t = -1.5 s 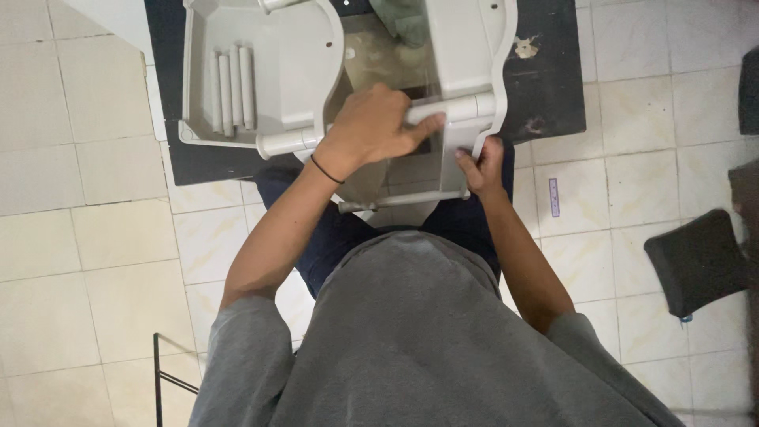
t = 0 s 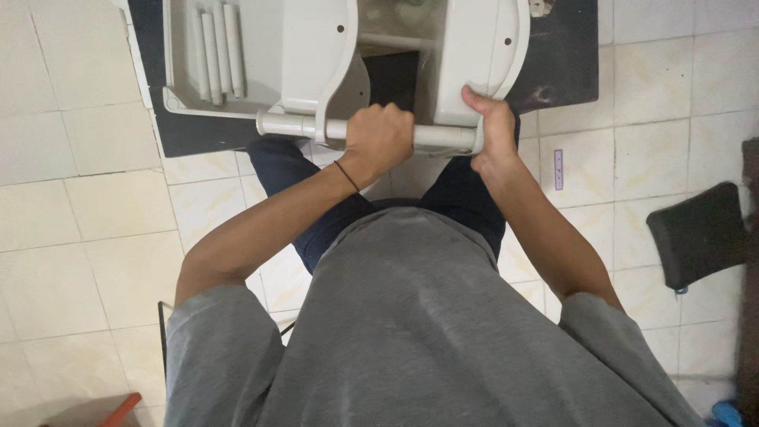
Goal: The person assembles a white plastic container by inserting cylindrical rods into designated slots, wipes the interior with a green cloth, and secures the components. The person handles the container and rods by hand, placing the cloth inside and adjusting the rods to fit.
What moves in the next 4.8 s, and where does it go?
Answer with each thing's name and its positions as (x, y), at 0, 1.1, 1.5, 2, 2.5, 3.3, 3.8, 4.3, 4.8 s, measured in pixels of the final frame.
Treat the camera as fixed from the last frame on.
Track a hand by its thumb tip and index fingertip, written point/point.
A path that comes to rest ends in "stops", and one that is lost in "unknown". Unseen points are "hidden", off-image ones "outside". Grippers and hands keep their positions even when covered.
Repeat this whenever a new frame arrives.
white plastic tiered rack: (397, 69) (341, 62) (347, 55) (402, 40) (423, 28) (417, 28) (417, 27) (419, 32) (417, 36)
left hand: (403, 137)/(400, 133) (414, 133)/(384, 22) (321, 72)/outside (307, 76)/outside (306, 82)/(311, 54) (310, 67)/(301, 44) (308, 50)/(262, 6) (385, 72)/(386, 52) (385, 70)/(382, 68)
right hand: (470, 87)/(465, 78) (450, 93)/(414, 83) (455, 86)/(485, 71) (483, 84)/(487, 78) (520, 49)/(520, 40) (519, 34)/(526, 23) (521, 39)/(528, 25) (518, 45)/(523, 30) (520, 43)/(526, 36)

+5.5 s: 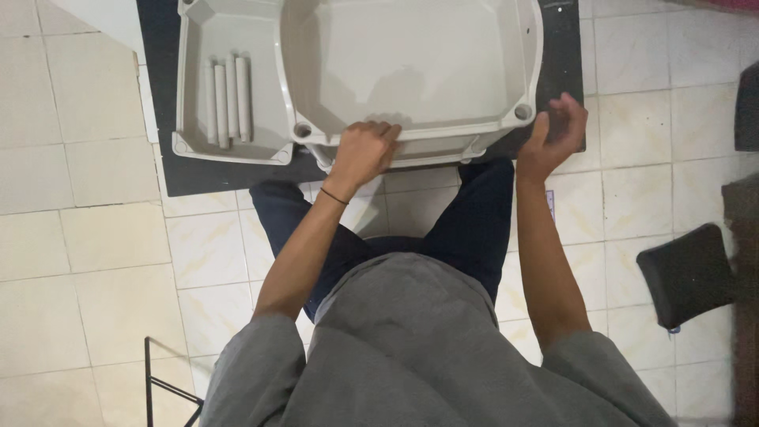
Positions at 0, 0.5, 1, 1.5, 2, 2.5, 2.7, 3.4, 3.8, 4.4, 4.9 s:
white plastic tiered rack: (409, 69) (399, 67) (405, 63) (406, 60) (406, 63) (399, 54) (399, 29) (399, 29) (399, 29) (424, 88) (418, 82)
green cloth: hidden hidden hidden hidden (403, 9) (403, 9) (403, 9) (387, 33) (402, 37) (454, 190) (450, 155)
left hand: (398, 142)/(395, 131) (398, 42)/(385, 29) (384, 17)/(384, 2) (431, 137)/(395, 128) (418, 131)/(398, 121) (416, 101)/(402, 90) (390, 44)/(367, 13) (397, 44)/(355, 8) (424, 101)/(410, 57) (416, 168)/(417, 146) (426, 186)/(439, 171)
right hand: (544, 113)/(562, 95) (421, 99)/(416, 94) (412, 99)/(410, 93) (411, 95)/(411, 95) (447, 93)/(443, 92) (453, 97)/(451, 96) (396, 59)/(392, 46) (396, 49)/(405, 36) (441, 40)/(438, 33) (480, 160)/(463, 162) (507, 133)/(499, 120)

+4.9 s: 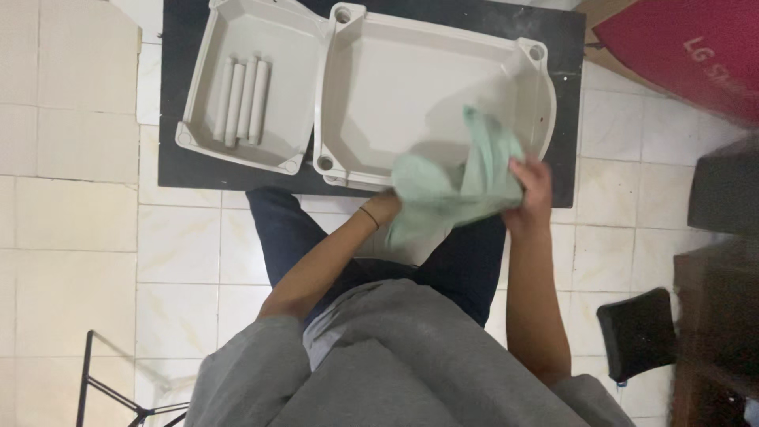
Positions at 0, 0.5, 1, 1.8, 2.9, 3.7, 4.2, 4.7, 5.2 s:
white plastic tiered rack: (433, 104) (428, 97) (430, 93) (422, 89) (434, 84) (418, 88) stops
green cloth: (460, 180) (390, 127) (397, 96) (392, 84) (410, 94) (393, 100) (391, 87) (387, 98) (392, 96)
left hand: (422, 204)/(436, 192) (309, 75)/(305, 60) (315, 81)/(319, 75) (316, 83)/(318, 77) (301, 108)/(333, 100) (332, 156)/(332, 122) stops
right hand: (514, 168)/(506, 155) (395, 142)/(378, 121) (404, 113)/(373, 96) (400, 95)/(376, 73) (418, 102)/(393, 95) (391, 105)/(377, 104) (389, 93)/(373, 94) (386, 100)/(372, 102) (393, 103)/(374, 103)

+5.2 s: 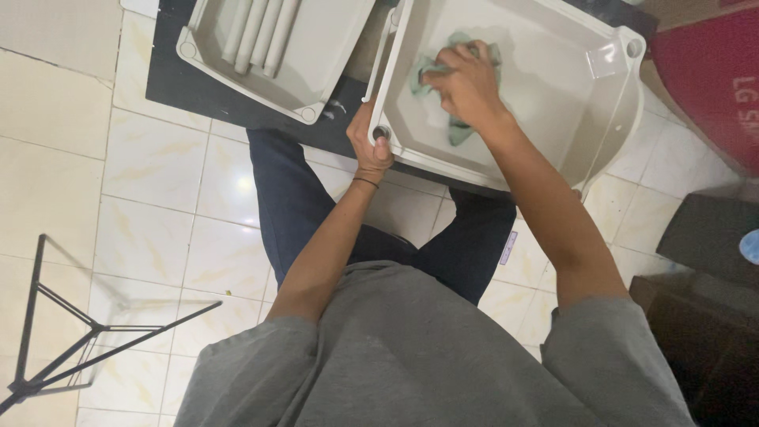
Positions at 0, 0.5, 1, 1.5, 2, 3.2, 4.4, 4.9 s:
green cloth: (457, 83) (450, 92) (472, 73) (479, 90) (458, 121) (536, 83) (544, 102) (537, 112)
left hand: (379, 133)/(381, 95) (378, 134)/(381, 95) (376, 133)/(379, 95) (377, 134)/(380, 95) (387, 132)/(388, 99) (387, 129)/(386, 101) (494, 106)/(489, 55) (492, 107)/(483, 57)
right hand: (447, 90)/(428, 83) (441, 94)/(422, 86) (457, 62)/(448, 54) (460, 77)/(454, 66) (442, 124)/(437, 105) (536, 81)/(558, 66) (529, 99)/(542, 58) (507, 111)/(516, 71)

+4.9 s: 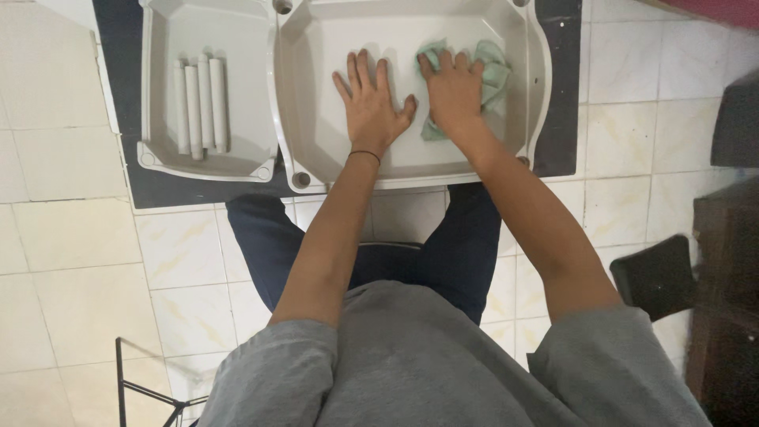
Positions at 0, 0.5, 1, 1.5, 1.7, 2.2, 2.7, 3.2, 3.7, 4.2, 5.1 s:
green cloth: (465, 83) (457, 113) (432, 112) (433, 96) (436, 91) (414, 54) (396, 52) (400, 84) (402, 88) (409, 83) (432, 87)
left hand: (411, 101)/(381, 62) (406, 104)/(382, 63) (438, 97)/(431, 85) (373, 39)/(355, 22) (349, 35)/(323, 8) (333, 49)/(290, 5) (359, 98)/(315, 50) (328, 90)/(297, 34) (400, 112)/(383, 60) (394, 145)/(383, 57) (189, 145)/(172, 133)
right hand: (438, 94)/(424, 57) (440, 134)/(418, 105) (447, 102)/(463, 92) (473, 133)/(488, 103) (520, 121)/(520, 90) (496, 32)/(517, 4) (461, 87)/(486, 47) (483, 117)/(489, 60) (437, 82)/(435, 46) (419, 89)/(433, 39) (206, 172)/(207, 135)

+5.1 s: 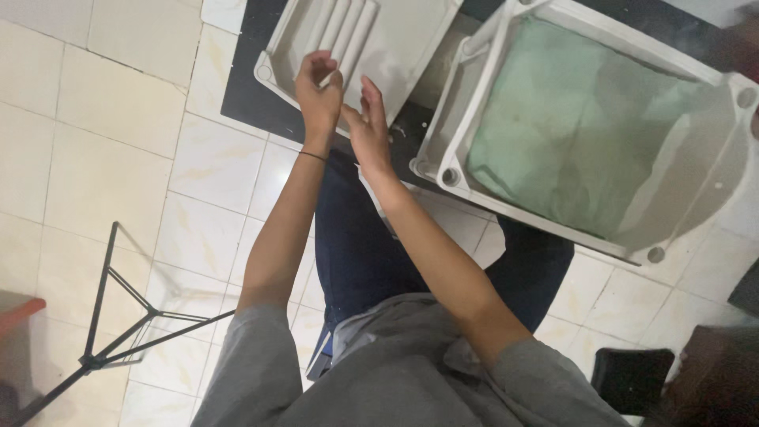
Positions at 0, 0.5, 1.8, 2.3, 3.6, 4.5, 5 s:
white cylindrical rod: (345, 33) (348, 43) (503, 60) (556, 129) (488, 145) (503, 154) (497, 147)
left hand: (337, 74)/(331, 54) (348, 92)/(343, 75) (481, 156)/(493, 126) (448, 138)/(463, 116) (498, 123)/(504, 103) (510, 125)/(511, 99) (500, 118)/(494, 80)
right hand: (345, 109)/(364, 74) (361, 114)/(368, 79) (488, 143)/(523, 86) (559, 162)/(551, 176) (475, 177)/(493, 170) (488, 172)/(505, 177) (482, 163)/(497, 167)

